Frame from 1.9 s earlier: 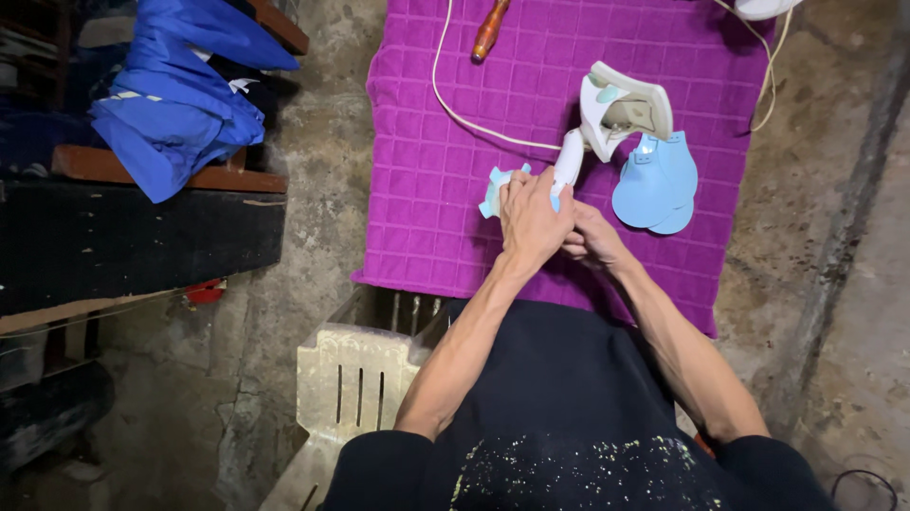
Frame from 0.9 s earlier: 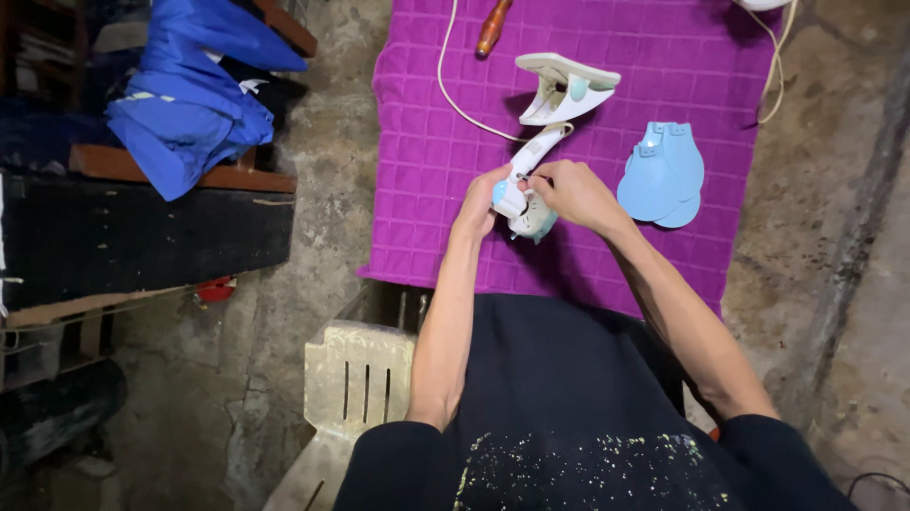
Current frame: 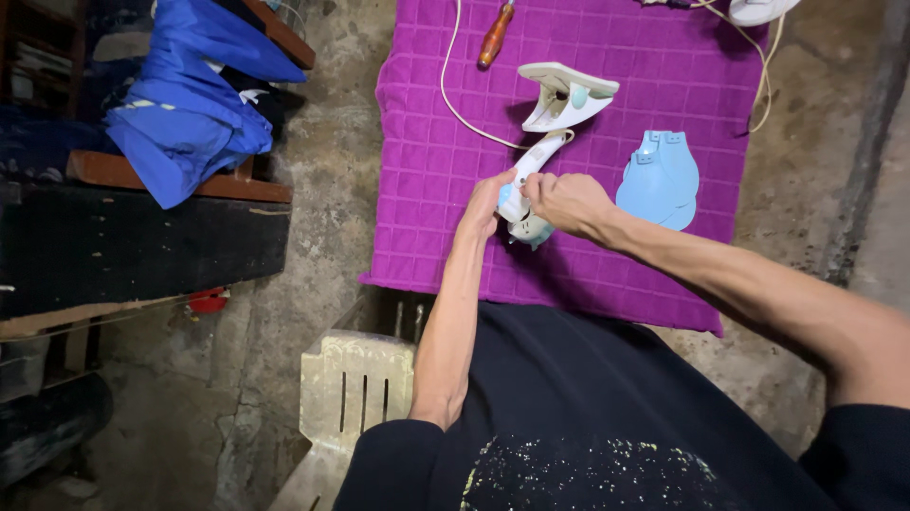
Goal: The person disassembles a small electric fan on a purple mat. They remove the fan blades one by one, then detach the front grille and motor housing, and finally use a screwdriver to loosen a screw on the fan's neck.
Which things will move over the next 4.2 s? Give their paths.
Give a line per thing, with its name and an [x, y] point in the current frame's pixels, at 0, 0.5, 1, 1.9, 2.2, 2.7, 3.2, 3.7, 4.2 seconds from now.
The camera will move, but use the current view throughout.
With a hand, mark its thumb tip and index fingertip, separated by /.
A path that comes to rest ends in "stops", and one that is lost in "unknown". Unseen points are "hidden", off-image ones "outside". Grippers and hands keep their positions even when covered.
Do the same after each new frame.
right hand: [531, 198]/[549, 190] [540, 190]/[535, 203] [538, 189]/[525, 196] [529, 192]/[530, 184] [547, 182]/[540, 196] [549, 198]/[550, 190] [547, 185]/[545, 194] [542, 197]/[542, 187] [549, 187]/[538, 196]

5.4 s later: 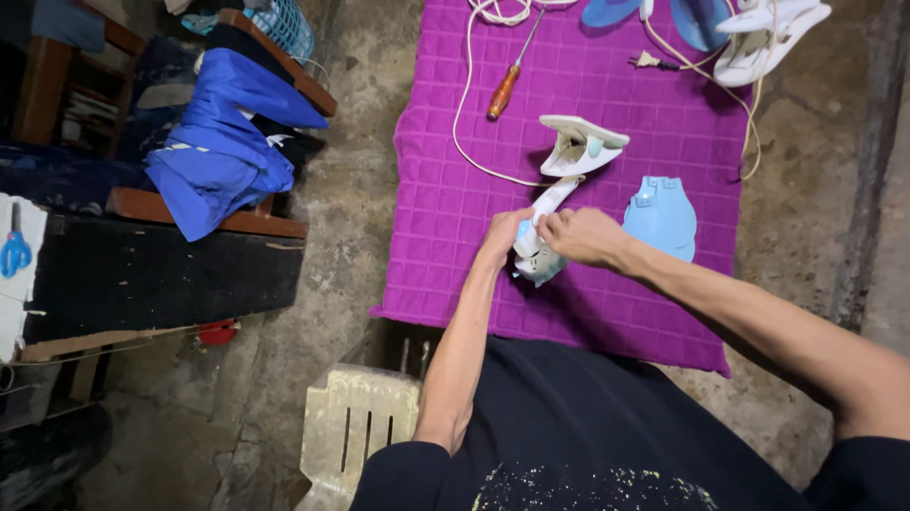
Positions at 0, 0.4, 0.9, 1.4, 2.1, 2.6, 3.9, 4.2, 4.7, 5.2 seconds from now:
right hand: [559, 236]/[545, 222] [555, 213]/[552, 227] [548, 231]/[550, 230] [555, 218]/[550, 228] [553, 211]/[554, 229] [549, 233]/[556, 224] [559, 238]/[543, 228] [547, 202]/[557, 215] [546, 231]/[543, 219] [563, 204]/[557, 219]

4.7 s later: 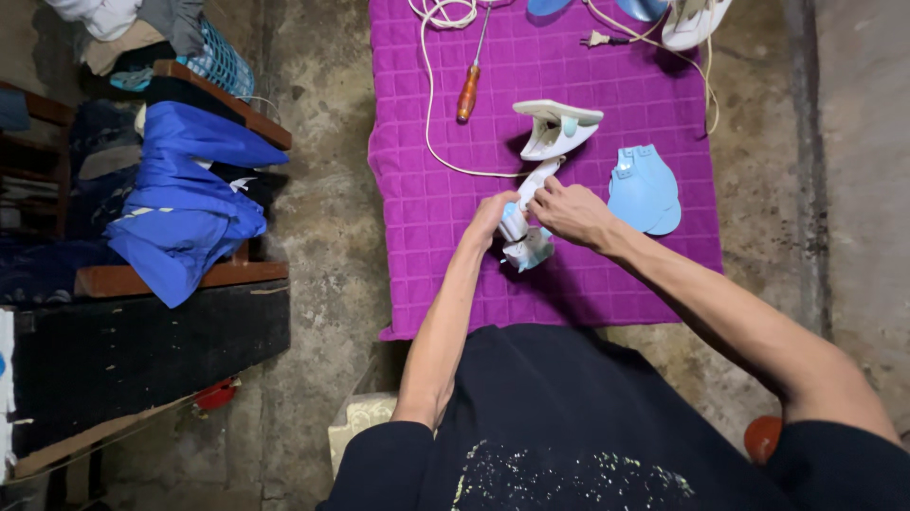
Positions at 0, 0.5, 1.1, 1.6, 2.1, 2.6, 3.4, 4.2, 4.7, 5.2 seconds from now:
right hand: [544, 216]/[539, 205] [553, 187]/[550, 202] [532, 207]/[533, 194] [536, 201]/[552, 197] [549, 223]/[533, 205] [545, 225]/[533, 211] [546, 225]/[527, 211] [529, 218]/[526, 220] [534, 228]/[529, 215] [544, 226]/[536, 214]

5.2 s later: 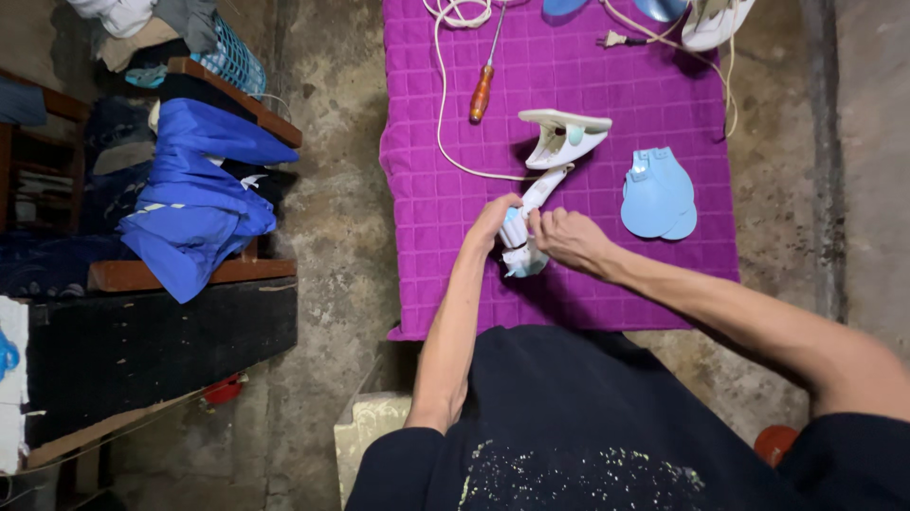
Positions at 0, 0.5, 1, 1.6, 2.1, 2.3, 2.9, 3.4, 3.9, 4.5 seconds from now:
small dark-handled screwdriver: [539, 217] [540, 217] [543, 221] [543, 219] [543, 221] [543, 222] [548, 225] [551, 227] [556, 227] [562, 227]
left hand: [519, 200]/[526, 211] [521, 203]/[531, 213] [526, 212]/[531, 223] [524, 210]/[530, 220] [525, 208]/[528, 220] [526, 211]/[526, 224] [516, 221]/[523, 220] [527, 220]/[534, 224] [523, 219]/[531, 222] [535, 220]/[537, 222]
right hand: [553, 230]/[546, 217] [550, 228]/[546, 216] [543, 221]/[541, 224] [543, 213]/[550, 223] [557, 231]/[550, 217] [549, 225]/[552, 223] [558, 233]/[548, 221] [557, 229]/[553, 223] [561, 241]/[547, 222] [565, 229]/[567, 248]

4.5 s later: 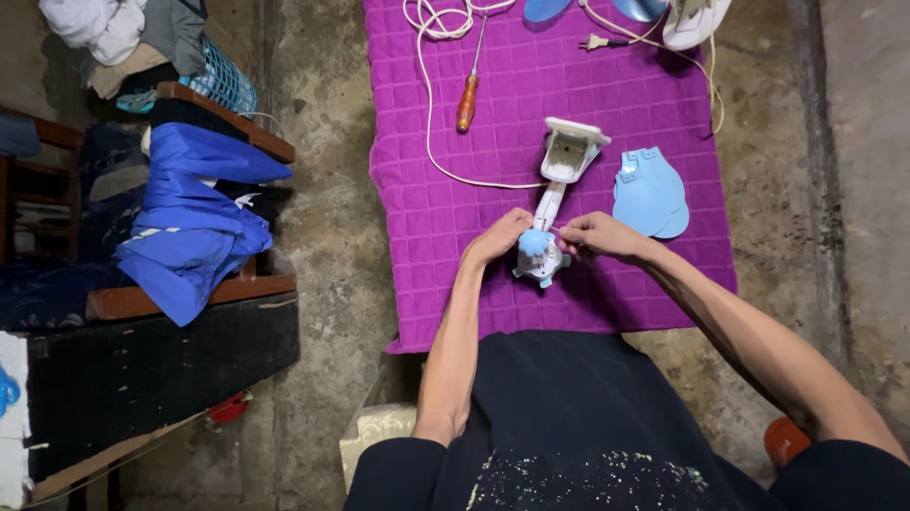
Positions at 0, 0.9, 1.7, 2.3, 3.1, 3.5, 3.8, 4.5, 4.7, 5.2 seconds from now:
white clip fan body without blades: [552, 200] [551, 196] [549, 197] [548, 193] [544, 191] [544, 190] [546, 193] [563, 199] [570, 201] [572, 196]
small dark-handled screwdriver: [559, 230] [557, 228] [553, 227] [556, 225] [546, 222] [547, 219] [548, 222] [580, 234] [588, 237] [589, 219]
left hand: [532, 223]/[535, 226] [532, 223]/[537, 231] [528, 217]/[533, 225] [526, 214]/[531, 221] [525, 203]/[534, 218] [523, 203]/[532, 215] [527, 204]/[534, 218] [542, 225]/[548, 227] [555, 236]/[562, 221] [554, 222]/[556, 220]
right hand: [562, 232]/[565, 250] [563, 232]/[551, 230] [563, 226]/[555, 227] [563, 231]/[554, 233] [551, 223]/[542, 218] [553, 227]/[546, 212] [555, 223]/[552, 220] [574, 248]/[578, 246] [594, 230]/[580, 236] [579, 224]/[571, 228]

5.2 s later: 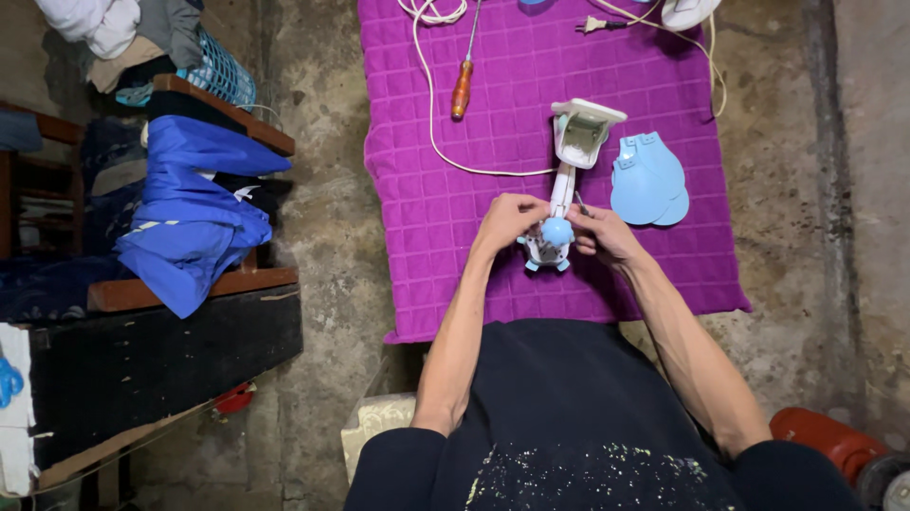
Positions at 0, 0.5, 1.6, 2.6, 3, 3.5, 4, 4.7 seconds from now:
left hand: [547, 211]/[549, 208] [545, 215]/[549, 209] [562, 187]/[558, 213] [552, 194]/[555, 210] [563, 212]/[570, 204] [574, 222]/[544, 208] [565, 232]/[553, 195] [581, 218]/[551, 183]
right hand: [572, 211]/[564, 216] [568, 210]/[573, 215] [569, 206]/[569, 219] [570, 204]/[575, 212] [576, 207]/[579, 210] [569, 209]/[567, 221] [570, 203]/[567, 214] [581, 188]/[575, 204]

